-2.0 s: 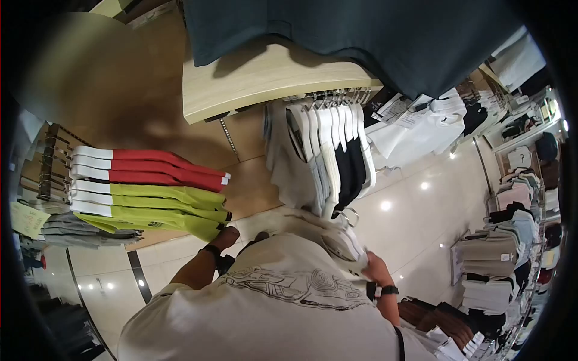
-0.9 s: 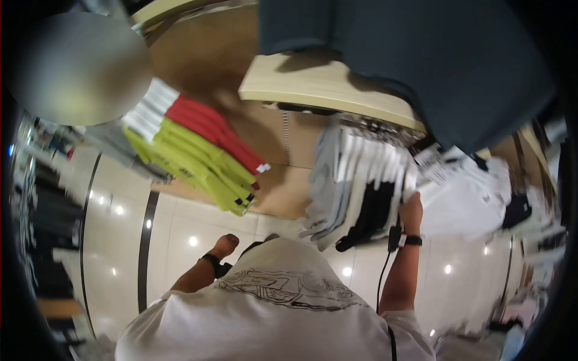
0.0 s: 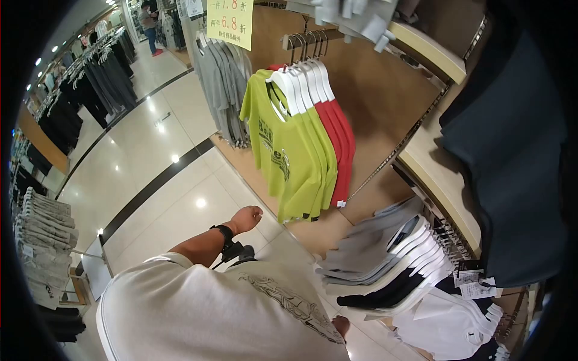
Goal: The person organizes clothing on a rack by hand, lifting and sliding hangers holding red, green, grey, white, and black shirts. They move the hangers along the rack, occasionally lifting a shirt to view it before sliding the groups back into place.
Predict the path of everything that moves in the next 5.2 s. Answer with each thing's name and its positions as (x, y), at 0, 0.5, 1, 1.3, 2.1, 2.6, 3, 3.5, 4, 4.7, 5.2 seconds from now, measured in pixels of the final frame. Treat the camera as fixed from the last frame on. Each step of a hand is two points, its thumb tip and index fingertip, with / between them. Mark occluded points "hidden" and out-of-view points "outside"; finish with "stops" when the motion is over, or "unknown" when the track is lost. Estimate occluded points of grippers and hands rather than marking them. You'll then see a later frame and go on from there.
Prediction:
lime green T-shirts on hangers: (289, 149) (289, 149) (282, 140) (276, 139) (282, 148) (285, 143) (282, 164) (265, 194) (275, 218) (312, 236) (352, 116)
red T-shirts on hangers: (338, 140) (338, 140) (338, 140) (338, 140) (338, 140) (338, 140) (300, 116) (311, 138) (295, 129) (282, 145) (278, 137)
left hand: (259, 217)/(261, 216) (255, 181)/(254, 181) (252, 122)/(253, 111) (279, 81)/(284, 60) (277, 91)/(286, 76) (282, 83)/(285, 70) (281, 73)/(288, 57) (302, 77)/(311, 71) (283, 78)/(291, 68) (281, 82)/(294, 75) (279, 83)/(289, 77)
right hand: (330, 320)/(333, 319) (318, 194)/(327, 188) (289, 103)/(309, 85) (292, 102)/(308, 87) (292, 104)/(306, 84) (299, 93)/(307, 74) (280, 134)/(288, 123) (261, 195)/(276, 185) (271, 243)/(292, 241) (354, 198)/(366, 193) (343, 97)/(352, 83)

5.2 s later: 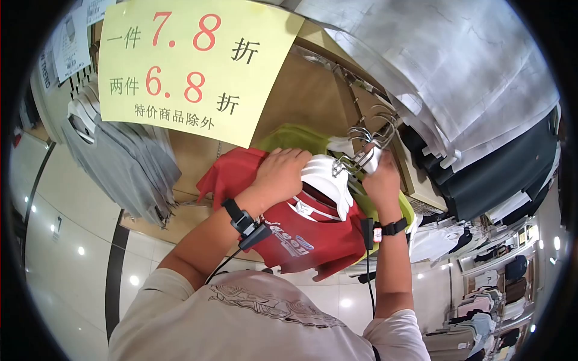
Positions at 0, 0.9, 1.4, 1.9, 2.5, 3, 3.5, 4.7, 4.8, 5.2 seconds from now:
lime green T-shirts on hangers: (348, 167) (271, 147) (238, 151) (235, 155) (270, 140) (208, 163) stops
red T-shirts on hangers: (289, 221) (288, 219) (282, 208) (277, 212) (284, 219) (270, 217) stops
left hand: (294, 173)/(306, 161) (300, 186)/(305, 158) (286, 153)/(279, 132) (285, 163)/(280, 139) (277, 161)/(272, 144) outside (191, 319)/(188, 316) (91, 306)/(96, 314) (92, 314)/(96, 322) (70, 281)/(73, 289)
right hand: (373, 172)/(380, 158) (344, 185)/(349, 164) (354, 180)/(355, 171) (352, 182)/(353, 173) (361, 200)/(361, 191) outside (311, 304)/(311, 302) (176, 296)/(182, 301) (174, 290)/(177, 292) (109, 177)/(110, 172)

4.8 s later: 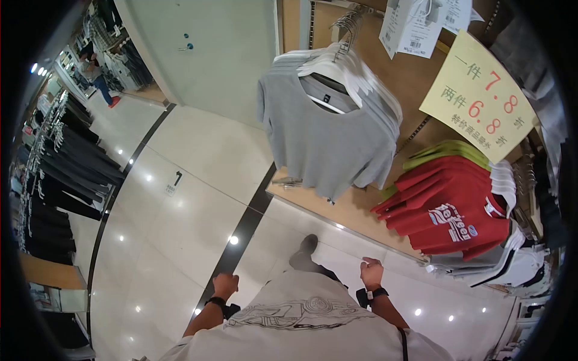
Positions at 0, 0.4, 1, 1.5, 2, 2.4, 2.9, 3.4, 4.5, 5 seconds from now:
grey T-shirts on hangers: (321, 135) (321, 135) (315, 137) (319, 135) (322, 135) (325, 135) (330, 143) (330, 144) (378, 226) (389, 224)
grey T-shirts on hangers: (375, 113) (375, 113) (367, 116) (367, 114) (370, 114) (378, 110) (329, 96) (332, 97) (331, 107) (319, 126)
white T-shirts on hangers: (387, 97) (387, 97) (387, 97) (387, 97) (387, 97) (387, 97) (387, 97) (344, 80) (334, 79) (347, 109)
left hand: (236, 279)/(236, 287) (221, 243)/(220, 251) (262, 119)/(267, 124) (312, 77)/(318, 53) (308, 74)/(321, 53) (307, 78)/(320, 57) (316, 59)/(314, 41) (330, 69)/(343, 36) (323, 61)/(335, 36) (311, 72)/(338, 49)
right hand: (363, 262)/(362, 264) (381, 154)/(382, 149) (376, 125)/(390, 108) (363, 113)/(380, 98) (357, 118)/(373, 104) (354, 110)/(365, 97) (371, 134)/(374, 115) (381, 140)/(385, 121) (403, 255)/(408, 253) (427, 236)/(432, 234)

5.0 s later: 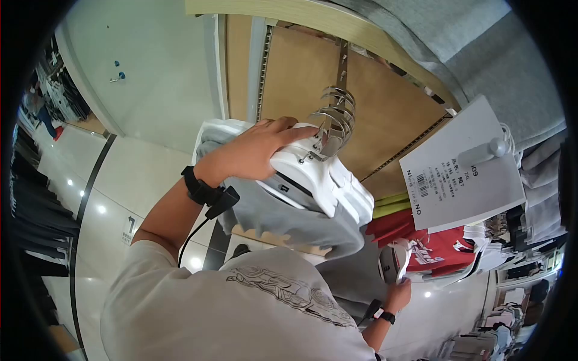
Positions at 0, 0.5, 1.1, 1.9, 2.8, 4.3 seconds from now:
grey T-shirts on hangers: (361, 275) (388, 204) (278, 121) (354, 161) stops
grey T-shirts on hangers: (284, 212) (282, 224) (276, 215) (282, 222) (294, 212) (366, 278)
white T-shirts on hangers: (312, 171) (347, 189) (289, 147) (299, 156) (317, 167) (298, 199)
left hand: (274, 162)/(313, 127) (273, 176)/(314, 140) (287, 178)/(307, 135) (282, 178)/(306, 136) (267, 168)/(297, 130) (273, 136)/(299, 119)
right hand: (399, 285)/(404, 281) (408, 213)/(417, 199) (364, 156)/(368, 136) (346, 166)/(356, 143) (328, 215)/(344, 195) (389, 273)/(394, 273)

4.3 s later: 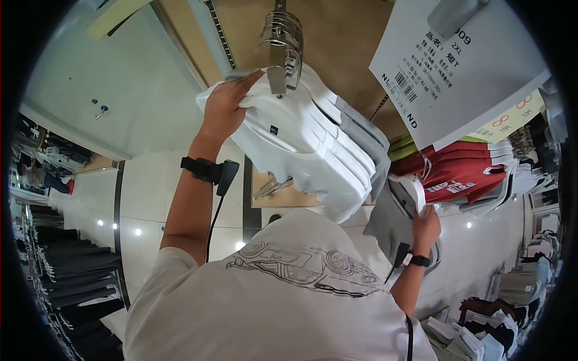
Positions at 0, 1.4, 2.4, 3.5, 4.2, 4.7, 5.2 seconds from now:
grey T-shirts on hangers: (361, 131) (361, 131) (361, 131) (195, 87) (215, 85) stops
grey T-shirts on hangers: (397, 221) (227, 86) (210, 94) (336, 106) (206, 110) stops
white T-shirts on hangers: (298, 153) (282, 149) (276, 159) (291, 156) (278, 156) (281, 157) (282, 161)
left hand: (243, 99)/(261, 72) (237, 118)/(254, 82) (234, 121)/(244, 83) (252, 21)/outside (260, 112)/(257, 86) (233, 124)/(243, 96) (242, 125)/(241, 95)
right hand: (420, 211)/(426, 211) (329, 74)/(343, 61) (332, 84)/(324, 57) (340, 82)/(327, 50) (343, 117)/(347, 94) (345, 151)/(363, 131) (309, 156)/(323, 119)

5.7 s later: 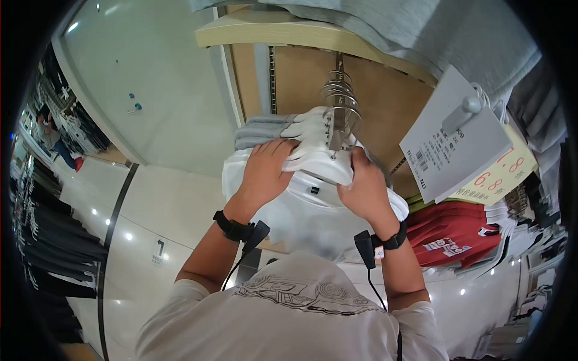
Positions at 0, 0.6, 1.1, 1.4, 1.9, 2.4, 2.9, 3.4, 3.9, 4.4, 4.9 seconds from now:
grey T-shirts on hangers: (266, 121) (266, 121) (258, 142) (250, 134) (238, 132) (251, 140) (264, 135) (255, 117) (248, 133) (257, 153) (253, 160)
grey T-shirts on hangers: (255, 137) (319, 191) (332, 188) (332, 180) (318, 186) (321, 196) (328, 197) (324, 189) (318, 199) (323, 213) (326, 221)
white T-shirts on hangers: (312, 206) (329, 247) (342, 255) (342, 253) (348, 255) (346, 256) (350, 258) (352, 258) (353, 263) (358, 274) (412, 277)
left hand: (290, 166)/(295, 143) (307, 147)/(303, 112) (312, 147)/(313, 115) (309, 138)/(310, 108) (300, 136)/(307, 108) (308, 150)/(315, 117) (309, 142)/(315, 117) (309, 134)/(317, 109) (300, 150)/(302, 127) (299, 174)/(312, 140) (295, 184)/(295, 158)
right hand: (343, 181)/(350, 151) (364, 253)/(369, 231) (373, 268)/(382, 245) (376, 271)/(385, 247) (381, 268)/(391, 246) (380, 266)/(389, 242) (380, 271)/(391, 253) (380, 276)/(391, 254) (381, 277)/(392, 254) (393, 286)/(401, 271) (435, 274)/(445, 262)

